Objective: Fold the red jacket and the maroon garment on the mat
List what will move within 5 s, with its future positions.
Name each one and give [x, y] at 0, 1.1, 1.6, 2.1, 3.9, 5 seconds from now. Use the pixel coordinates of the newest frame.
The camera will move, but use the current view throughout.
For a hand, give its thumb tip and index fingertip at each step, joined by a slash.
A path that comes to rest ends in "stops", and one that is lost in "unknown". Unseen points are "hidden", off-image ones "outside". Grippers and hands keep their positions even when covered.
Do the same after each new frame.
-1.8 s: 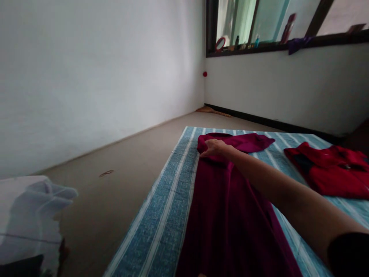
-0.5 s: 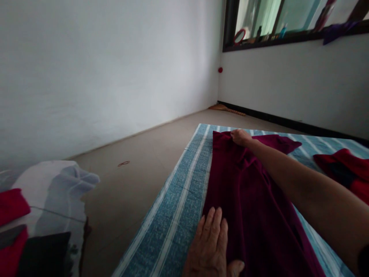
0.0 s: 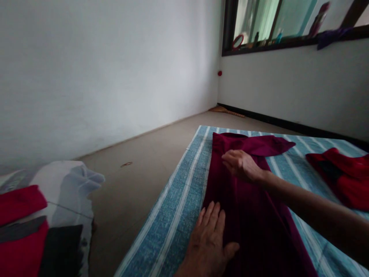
maroon long-sleeved top: [248, 202] [248, 237] [245, 239] [243, 235] [247, 223] [248, 216]
left hand: [235, 246]/[225, 213] [208, 270]/[206, 270] [207, 270]/[205, 271] [208, 272]/[203, 268] [229, 235]/[222, 213] [233, 223]/[223, 200]
right hand: [225, 162]/[226, 165] [242, 210]/[240, 198] [224, 205]/[225, 206] [220, 201]/[214, 204] [232, 169]/[231, 169] [236, 163]/[237, 155]

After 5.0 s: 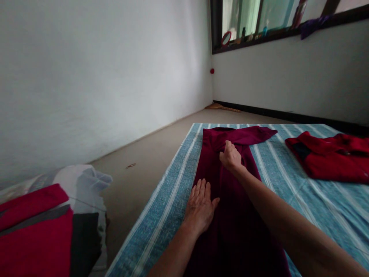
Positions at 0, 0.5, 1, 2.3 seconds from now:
maroon long-sleeved top: [228, 194] [231, 200] [228, 206] [232, 197]
left hand: [216, 200]/[209, 184] [215, 198]/[209, 183] [205, 190]/[202, 176] [208, 256]/[201, 223]
right hand: [219, 152]/[221, 146] [207, 177]/[207, 167] [211, 187]/[210, 176] [199, 206]/[196, 191]

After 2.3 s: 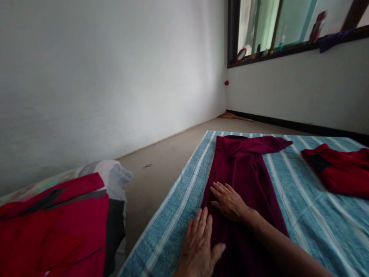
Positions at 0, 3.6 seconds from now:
maroon long-sleeved top: [243, 199] [239, 173]
left hand: [219, 247]/[213, 218] [229, 143]/[224, 138]

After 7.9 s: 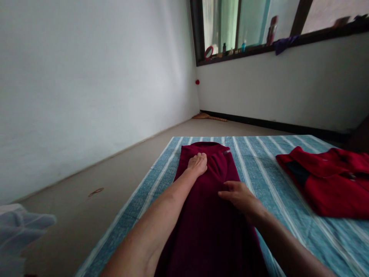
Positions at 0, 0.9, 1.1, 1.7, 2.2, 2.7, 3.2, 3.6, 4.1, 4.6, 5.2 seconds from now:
maroon long-sleeved top: [210, 203] [213, 254] [214, 266] outside outside outside outside outside [207, 259] stops
left hand: [204, 163]/[205, 158] outside outside outside outside outside outside outside outside/[210, 244] outside/[210, 243] outside/[210, 244]
right hand: [219, 192]/[220, 187] [195, 198]/[201, 177] [192, 201]/[198, 182] [194, 201]/[199, 187] [193, 201]/[198, 186] [190, 203]/[196, 185] [195, 231]/[199, 207] outside/[219, 247] outside/[214, 272] stops

